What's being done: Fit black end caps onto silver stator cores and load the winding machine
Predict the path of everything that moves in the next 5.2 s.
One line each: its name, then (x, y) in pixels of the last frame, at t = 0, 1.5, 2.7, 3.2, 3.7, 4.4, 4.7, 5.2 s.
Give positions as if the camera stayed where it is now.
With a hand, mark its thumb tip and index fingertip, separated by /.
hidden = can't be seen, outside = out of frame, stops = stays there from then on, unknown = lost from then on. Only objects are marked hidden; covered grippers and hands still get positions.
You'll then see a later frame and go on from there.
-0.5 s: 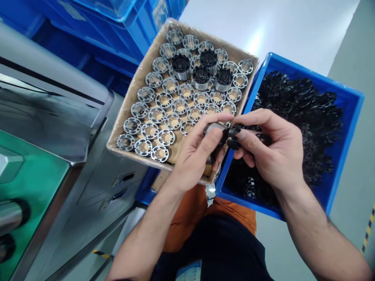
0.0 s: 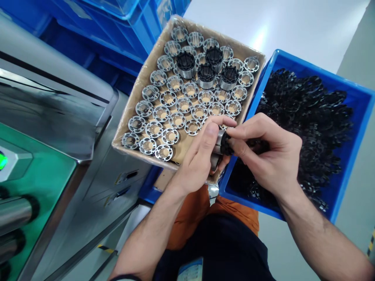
silver stator core: (218, 141) (194, 50) stops
silver stator core: (214, 161) (214, 140) (192, 132) (203, 137) (209, 140) (208, 144) (208, 146) (210, 132)
black end cap: (226, 143) (194, 45) stops
black end cap: hidden hidden hidden hidden (245, 151) (253, 143) (259, 145) (230, 132)
left hand: (209, 124)/(235, 128) (219, 115)/(224, 135) (168, 95)/(201, 124) (201, 122)/(218, 129) (204, 131)/(229, 121) unknown
right hand: (226, 137)/(225, 139) (251, 144)/(253, 138) (268, 140)/(264, 134) (219, 153)/(221, 147) (212, 155)/(220, 125) (221, 149)/(232, 113) (222, 151)/(242, 130) (227, 144)/(230, 119)

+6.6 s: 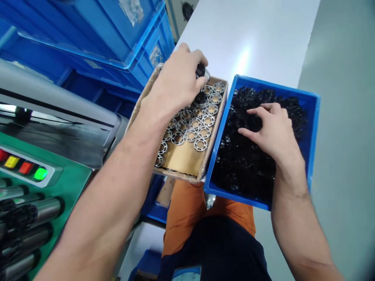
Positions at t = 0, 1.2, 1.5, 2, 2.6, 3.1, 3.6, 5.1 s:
silver stator core: (202, 75) (203, 87) stops
silver stator core: hidden (169, 140) (170, 128) (179, 135) (180, 137) (177, 151) (172, 150) (177, 149)
silver stator core: hidden (166, 156) (179, 142) (184, 150) (183, 152) hidden hidden (182, 163)
black end cap: (200, 70) (203, 84) stops
black end cap: hidden hidden hidden hidden hidden (204, 143) (193, 145) hidden
left hand: (210, 84)/(206, 73) (161, 152)/(167, 145) (185, 141)/(178, 127) (184, 150)/(183, 140) (183, 135)/(187, 143) (209, 161)/(196, 148) (191, 146)/(192, 144) (175, 144)/(197, 141)
right hand: (241, 130)/(247, 112) (229, 142)/(226, 131) (234, 138)/(228, 134) (245, 138)/(231, 129) (252, 124)/(242, 116) (193, 146)/(208, 135) (193, 156)/(201, 141) (194, 145)/(189, 138)

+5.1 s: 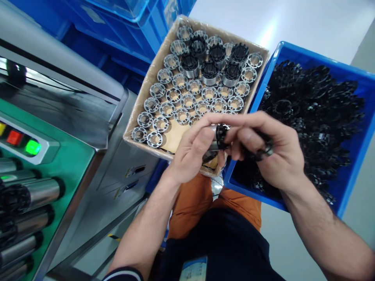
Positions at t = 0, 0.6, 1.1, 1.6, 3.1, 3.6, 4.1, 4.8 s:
silver stator core: (213, 137) (208, 123) (216, 134) (200, 131) (182, 38) stops
silver stator core: (210, 155) (204, 145) (210, 153) hidden (201, 129) (211, 132) (214, 133) (215, 131)
black end cap: (223, 136) (231, 132) (225, 134) (210, 129) (181, 30) stops
black end cap: hidden hidden hidden hidden (228, 130) (217, 132) (220, 133) hidden
black end cap: (261, 148) (257, 144) (245, 143) hidden (246, 145) (230, 149) (232, 149) (238, 128)
left hand: (208, 129)/(229, 129) (197, 112)/(221, 103) (213, 123)/(225, 124) (219, 134)/(213, 111) (193, 91)/(215, 132) (194, 109)/(229, 124) (207, 110)/(231, 124) (219, 105)/(224, 120)
right hand: (232, 133)/(223, 123) (229, 131)/(225, 119) (231, 128)/(226, 126) (242, 123)/(238, 120) (227, 149)/(232, 122) (223, 150)/(220, 132) (221, 148)/(222, 130) (227, 146)/(242, 126)

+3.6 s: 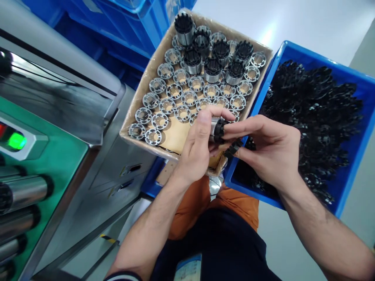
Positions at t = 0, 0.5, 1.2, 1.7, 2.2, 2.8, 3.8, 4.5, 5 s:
silver stator core: (214, 130) (217, 131) (218, 129) (219, 128) (180, 93) (176, 46) stops
silver stator core: hidden hidden hidden hidden hidden (152, 121) (215, 115) (212, 125) (206, 134)
silver stator core: hidden hidden hidden hidden hidden (156, 137) (215, 136) (210, 145) (209, 147)
black end cap: (233, 148) (236, 148) (244, 126) (228, 127) (171, 94) (174, 40) stops
black end cap: hidden hidden hidden hidden hidden hidden hidden (287, 119) (227, 135)
left hand: (198, 104)/(232, 123) (212, 107)/(234, 123) (224, 102)/(227, 119) (219, 107)/(228, 121) (195, 92)/(181, 83) (153, 122)/(160, 111) (221, 135)/(219, 116) (229, 122)/(221, 117) (235, 143)/(222, 129)
right hand: (225, 149)/(224, 130) (223, 147)/(227, 128) (232, 145)/(248, 124) (219, 147)/(232, 123) (246, 122)/(248, 103) (247, 137)/(254, 115) (257, 130)/(251, 120) (280, 119)/(275, 114) (229, 142)/(227, 130)

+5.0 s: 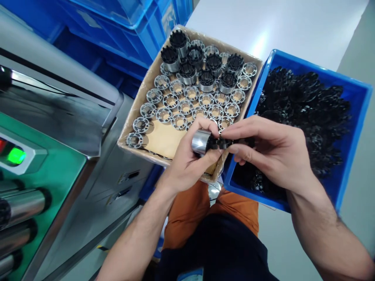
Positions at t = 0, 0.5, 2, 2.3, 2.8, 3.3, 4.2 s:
silver stator core: (201, 142) (206, 137) (201, 150) (209, 133) (213, 138) (197, 138) hidden
silver stator core: (205, 155) (204, 158) hidden (204, 155) (207, 158) (190, 154) (178, 149)
black end cap: (220, 144) (214, 137) hidden hidden hidden (188, 139) hidden
black end cap: hidden hidden (225, 140) (230, 135) (222, 138) (207, 138) hidden
left hand: (229, 151)/(217, 136) (206, 124)/(222, 113) (236, 159)/(218, 150) (215, 128)/(222, 123) (211, 130)/(224, 125) (215, 153)/(207, 126) (192, 141)/(204, 122)
right hand: (223, 151)/(221, 139) (211, 153)/(216, 150) (224, 143)/(229, 125) (226, 130)/(230, 125) (226, 133)/(221, 131) (272, 107)/(257, 100) (247, 150)/(251, 137)

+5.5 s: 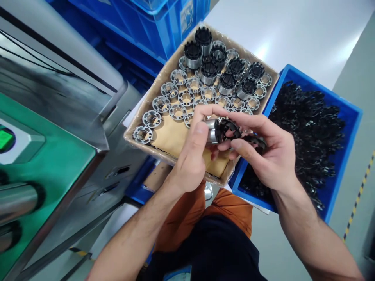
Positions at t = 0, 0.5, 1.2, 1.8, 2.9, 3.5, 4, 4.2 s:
silver stator core: (212, 131) (215, 137) (196, 148) (213, 135) (190, 133) (198, 153) (198, 153) hidden
pair of silver stator cores: hidden hidden hidden hidden hidden (157, 134) (196, 123) (220, 135)
black end cap: (227, 130) (224, 136) (205, 145) hidden hidden hidden hidden hidden
black end cap: (254, 144) (256, 151) (252, 138) (244, 131) (185, 138) (192, 155) (192, 155) hidden
left hand: (210, 121)/(223, 118) (215, 136)/(233, 125) (218, 131)/(221, 143) (218, 113)/(218, 126) (211, 140)/(203, 130) (182, 130)/(157, 139) (216, 136)/(190, 121) (247, 150)/(223, 124)
right hand: (225, 141)/(226, 119) (216, 154)/(224, 131) (258, 126)/(232, 119) (249, 132)/(237, 119) (284, 140)/(277, 122) (299, 156)/(298, 145) (283, 152)/(277, 137) (287, 155)/(275, 144)

